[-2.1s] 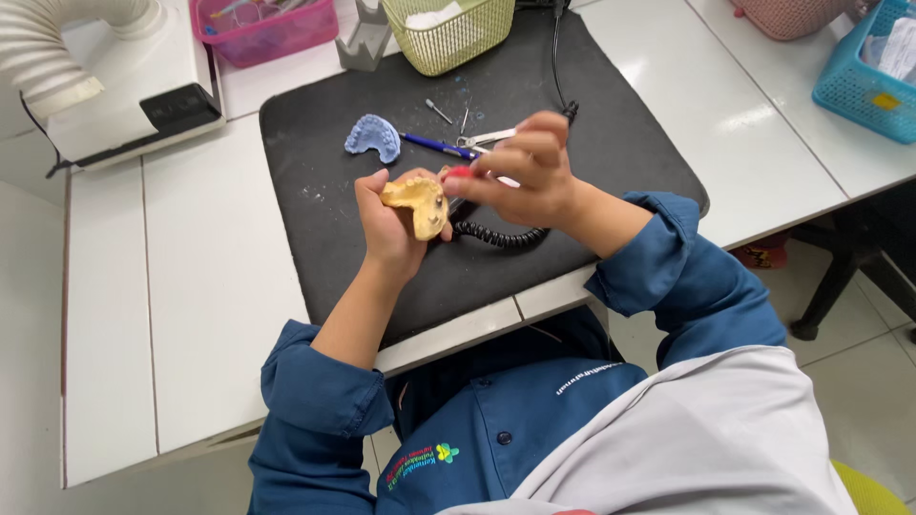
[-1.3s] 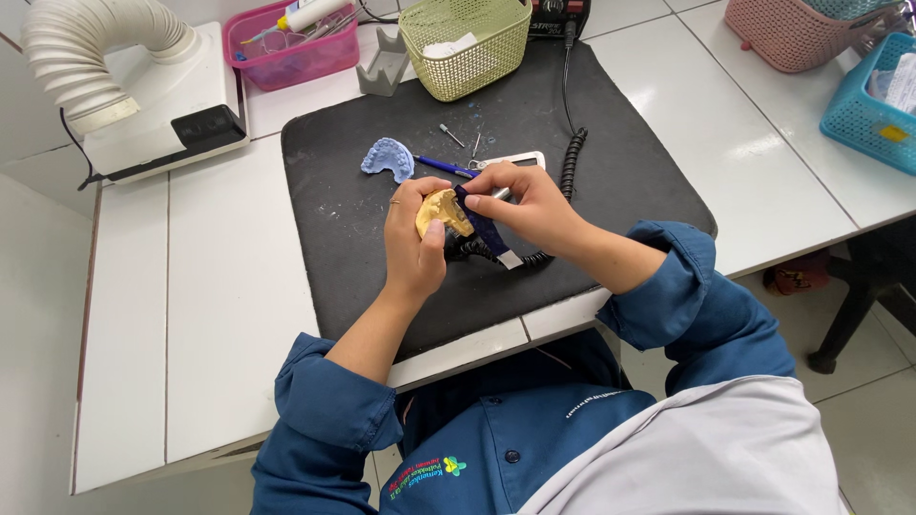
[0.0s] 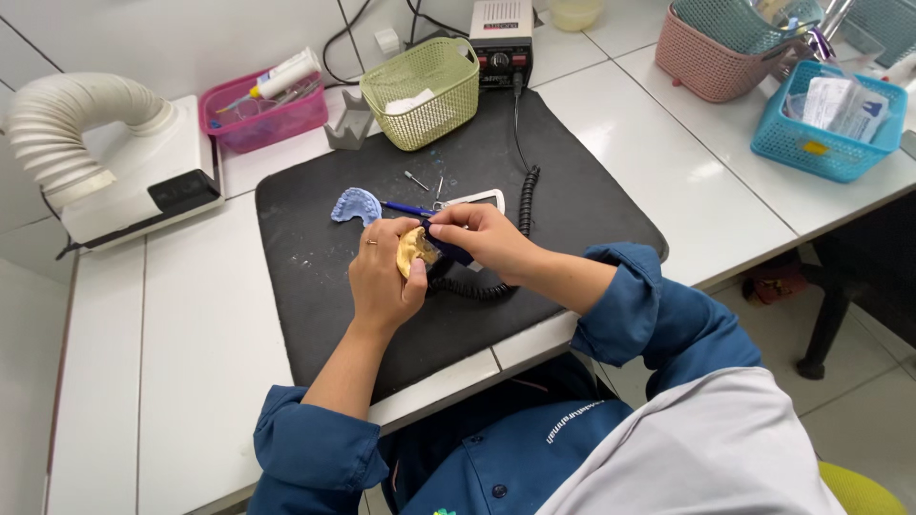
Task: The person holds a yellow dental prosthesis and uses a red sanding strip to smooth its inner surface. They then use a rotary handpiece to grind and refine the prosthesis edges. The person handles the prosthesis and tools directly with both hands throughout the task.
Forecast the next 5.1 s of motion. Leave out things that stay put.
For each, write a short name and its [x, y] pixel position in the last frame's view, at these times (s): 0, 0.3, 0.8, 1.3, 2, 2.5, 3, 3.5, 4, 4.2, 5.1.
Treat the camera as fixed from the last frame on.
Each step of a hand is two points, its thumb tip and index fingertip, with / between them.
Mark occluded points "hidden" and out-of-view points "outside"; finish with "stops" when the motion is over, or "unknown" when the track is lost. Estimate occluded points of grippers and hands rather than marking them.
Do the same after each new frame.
red and blue strip with white tab: [449, 248] [444, 251] [438, 229] [434, 232] [434, 236] [435, 238] [430, 220] stops

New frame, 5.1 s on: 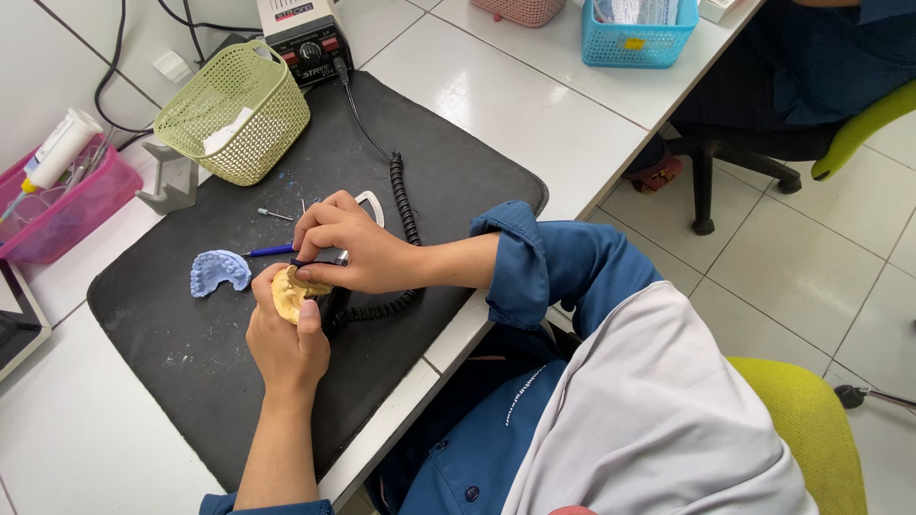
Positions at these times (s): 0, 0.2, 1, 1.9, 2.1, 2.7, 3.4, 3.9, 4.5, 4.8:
yellow dental cast: [293, 293] [293, 293] [293, 289] [295, 286] [284, 287] [268, 296] [274, 289] [264, 306] [253, 316] [254, 306]
red and blue strip with white tab: [301, 266] [300, 266] [330, 286] [335, 282] [330, 287] [311, 312] [325, 286] [310, 270] [290, 288] [298, 286]
left hand: [308, 296]/[286, 268] [311, 295]/[285, 269] [322, 290]/[275, 264] [318, 291]/[281, 264] [294, 291]/[282, 266] [257, 308]/[283, 278] [250, 300]/[284, 272] [205, 305]/[286, 286] [189, 311]/[280, 302] [190, 309]/[276, 290]
right hand: [304, 284]/[309, 271] [306, 283]/[311, 270] [309, 272]/[300, 270] [309, 269]/[299, 264] [309, 274]/[298, 264] [303, 283]/[293, 275] [304, 263]/[293, 265] [296, 255]/[286, 256] [293, 280]/[292, 274] [294, 286]/[296, 279]

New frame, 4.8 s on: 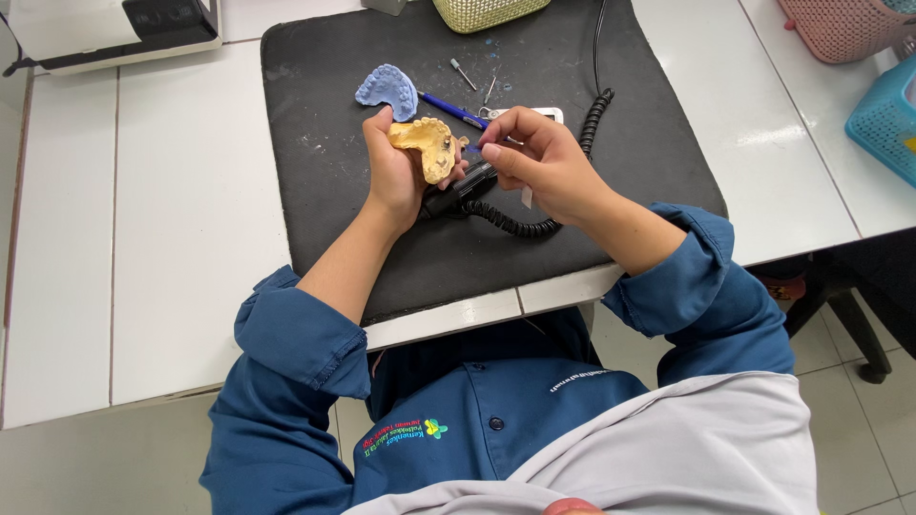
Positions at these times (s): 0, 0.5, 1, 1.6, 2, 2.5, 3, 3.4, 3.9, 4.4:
yellow dental cast: [428, 145] [441, 152] [445, 153] [446, 154] [452, 155] [445, 155] [448, 155] [446, 154] [460, 154] [450, 150]
red and blue strip with white tab: [491, 153] [487, 135] [479, 153] [481, 149] [483, 151] [484, 149] [484, 153] [479, 153] [479, 142] [482, 140]
left hand: [380, 107]/[454, 143] [398, 111]/[460, 149] [407, 112]/[462, 150] [408, 114]/[466, 149] [416, 115]/[467, 148] [407, 114]/[467, 150] [412, 114]/[465, 144] [406, 115]/[464, 150] [430, 125]/[472, 165] [411, 116]/[466, 156]
right hand: [492, 151]/[490, 146] [493, 140]/[494, 135] [468, 165]/[475, 152] [478, 157]/[484, 142] [471, 159]/[486, 146] [479, 157]/[491, 147] [476, 159]/[489, 148] [481, 161]/[497, 152] [478, 148]/[496, 150] [484, 150]/[497, 149]

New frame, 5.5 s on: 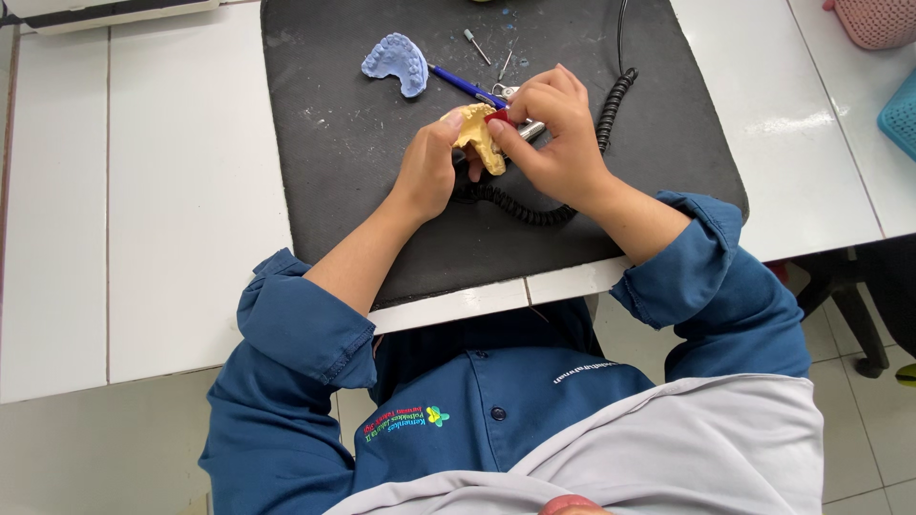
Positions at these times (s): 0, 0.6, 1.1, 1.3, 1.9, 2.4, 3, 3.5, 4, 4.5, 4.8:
yellow dental cast: [477, 133] [467, 111] [475, 119] [477, 120] [479, 122] [479, 124] [479, 124] [488, 128] [491, 130] [481, 122] [471, 114]
red and blue strip with white tab: [499, 117] [523, 132] [511, 125] [511, 123] [515, 133] [508, 135] [507, 144] [507, 134] [515, 130] [508, 141] [495, 138]
left hand: [450, 113]/[487, 143] [448, 109]/[480, 104] [466, 124]/[481, 104] [472, 128]/[480, 103] [481, 135]/[478, 94] [482, 145]/[476, 92] [485, 146]/[477, 93] [500, 161]/[483, 93] [497, 166]/[487, 96] [488, 153]/[479, 87] [473, 138]/[471, 81]
right hand: [496, 129]/[516, 130] [505, 104]/[512, 66] [513, 109]/[509, 89] [512, 110]/[509, 90] [504, 112]/[509, 103] [510, 112]/[513, 105] [505, 114]/[508, 110] [510, 115]/[507, 106] [529, 95]/[525, 95] [522, 106]/[520, 90] [521, 116]/[509, 94]

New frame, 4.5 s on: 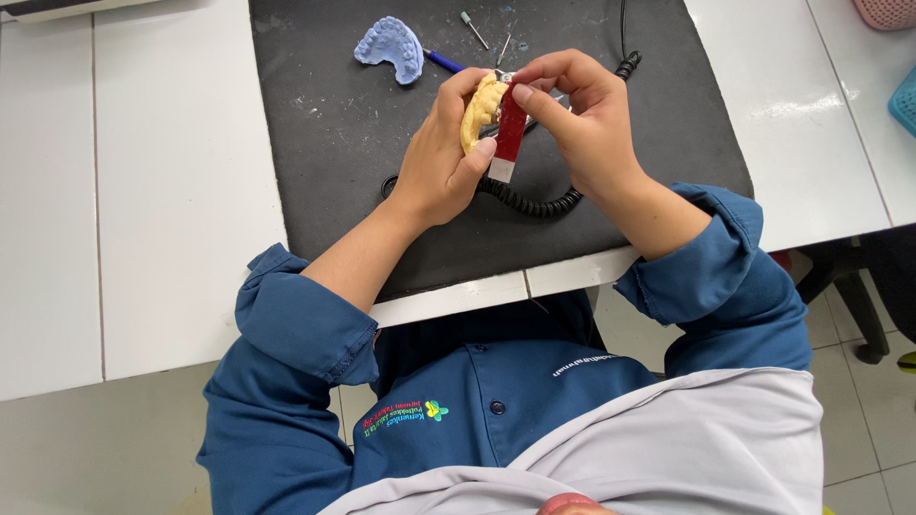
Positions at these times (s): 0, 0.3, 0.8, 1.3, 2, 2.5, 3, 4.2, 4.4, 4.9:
red and blue strip with white tab: [508, 132] [495, 128] [495, 118] [488, 117] [488, 146] [470, 133] [467, 130] [477, 146] [483, 152] [479, 143]
left hand: [488, 144]/[478, 75] [473, 129]/[470, 69] [458, 104]/[486, 83] [451, 94]/[495, 102] [449, 93]/[492, 100] [450, 93]/[499, 106] [465, 94]/[511, 102] [444, 87]/[494, 96] [444, 85]/[494, 98] [444, 82]/[496, 104]
right hand: [523, 96]/[521, 79] [522, 106]/[509, 83] [521, 88]/[515, 89] [516, 98]/[508, 88] [529, 91]/[511, 109] [525, 100]/[511, 97] [544, 101]/[530, 103] [527, 91]/[505, 104] [530, 90]/[504, 105] [521, 91]/[509, 100]

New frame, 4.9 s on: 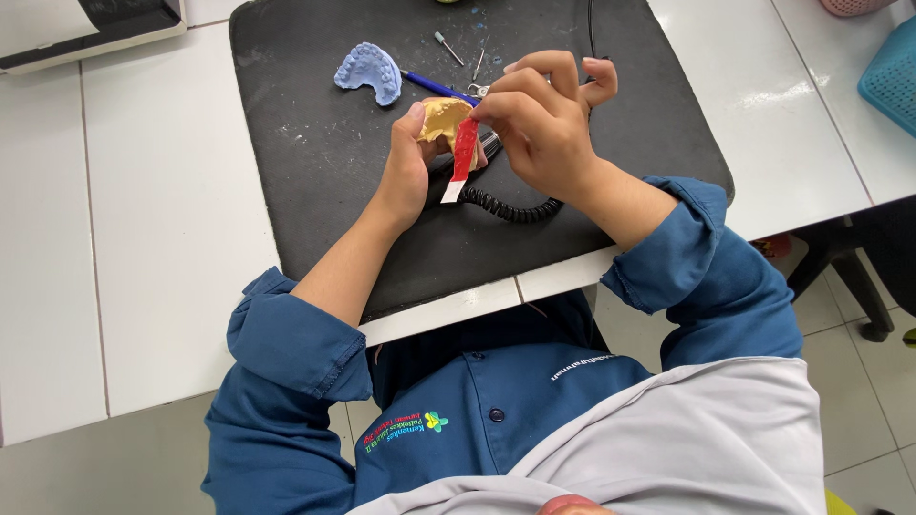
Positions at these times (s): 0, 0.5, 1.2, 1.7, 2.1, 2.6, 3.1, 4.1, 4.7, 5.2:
yellow dental cast: [447, 122] [451, 123] [450, 120] [437, 112] [389, 91] [390, 114] [406, 138] [380, 119] stops
red and blue strip with white tab: [461, 157] [460, 159] [460, 154] [502, 34] stops
left hand: [417, 104]/[471, 120] [419, 102]/[476, 122] [416, 101]/[471, 118] [397, 98]/[448, 98] [345, 85]/[401, 74] [354, 84]/[395, 94] [390, 92]/[406, 113] [392, 107]/[473, 86] [416, 113]/[442, 76] [442, 126]/[459, 94]
right hand: [494, 107]/[482, 116] [492, 107]/[481, 120] [506, 105]/[488, 118] [555, 32]/[546, 24] [598, 1]/[575, 14] [551, 73]/[559, 52] [554, 71]/[558, 62] [532, 57]/[483, 121] [513, 170]/[451, 91] [533, 142]/[438, 113]

